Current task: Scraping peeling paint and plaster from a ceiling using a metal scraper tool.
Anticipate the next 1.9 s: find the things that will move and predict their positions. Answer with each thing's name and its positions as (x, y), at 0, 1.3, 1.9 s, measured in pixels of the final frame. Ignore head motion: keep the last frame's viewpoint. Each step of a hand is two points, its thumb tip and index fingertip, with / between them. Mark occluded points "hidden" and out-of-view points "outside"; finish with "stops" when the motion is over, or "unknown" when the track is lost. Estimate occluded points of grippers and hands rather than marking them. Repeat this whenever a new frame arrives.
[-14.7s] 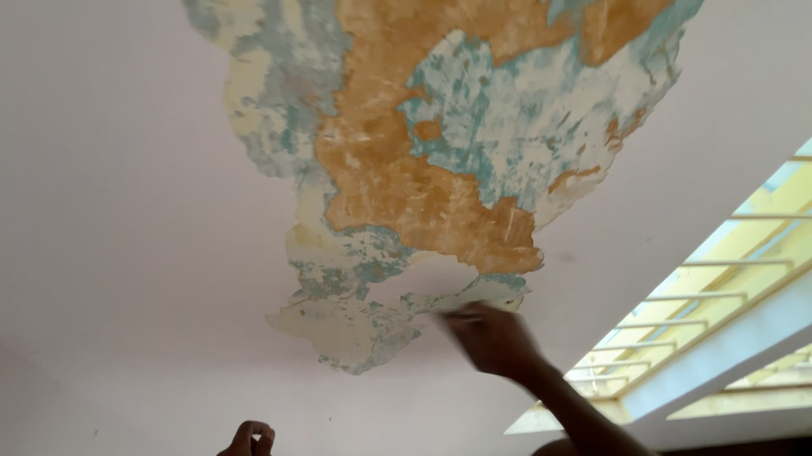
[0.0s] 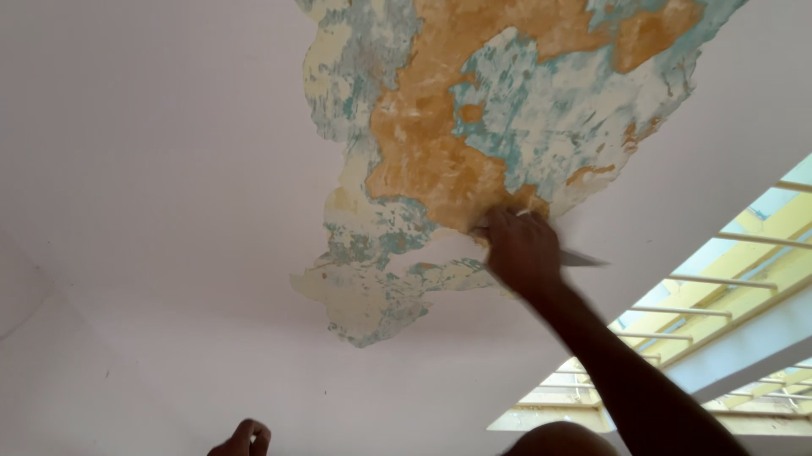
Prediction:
flat metal scraper blade: (563, 256) (536, 229) (420, 411)
left hand: (262, 424)/(261, 431) (267, 426)/(262, 430) (291, 447)/(278, 438)
right hand: (494, 228)/(489, 225) (451, 220)/(456, 220) (409, 387)/(408, 387)

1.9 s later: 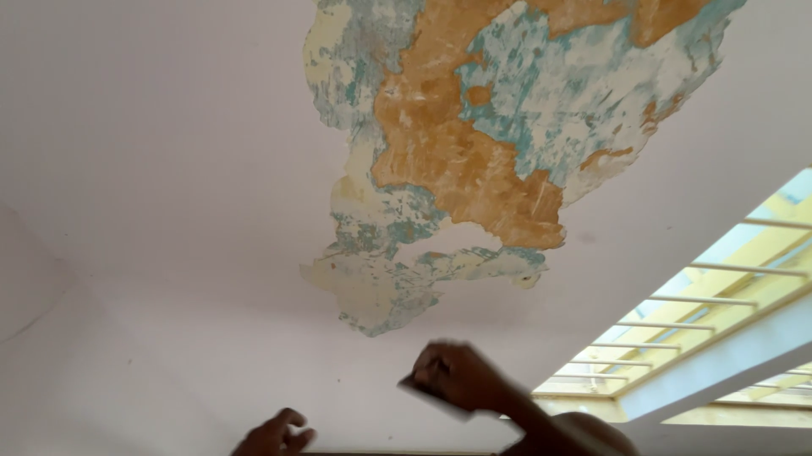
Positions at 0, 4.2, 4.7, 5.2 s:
flat metal scraper blade: (435, 398) (454, 340) (453, 330) (515, 316)
right hand: (423, 375)/(423, 374) (442, 313)/(441, 298) (440, 317)/(438, 302) (473, 297)/(468, 290)

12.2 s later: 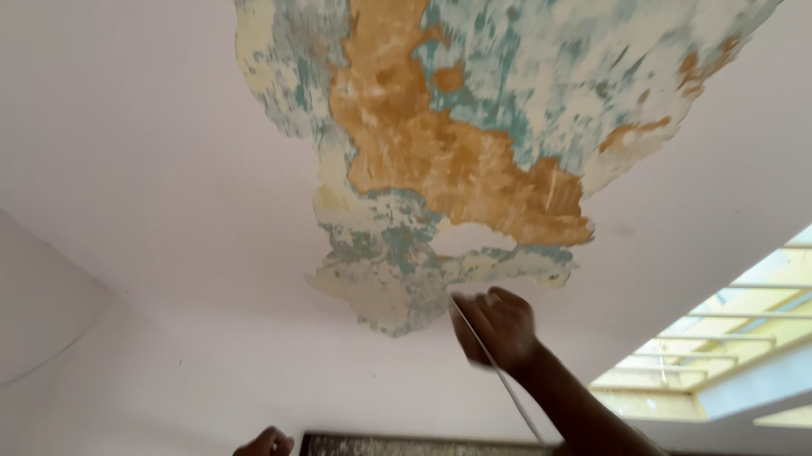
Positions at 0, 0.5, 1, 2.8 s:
flat metal scraper blade: (496, 367) (490, 375) (455, 355) (434, 279)
right hand: (453, 307)/(455, 301) (458, 317)/(460, 309) (426, 374)/(430, 365) (434, 291)/(436, 282)

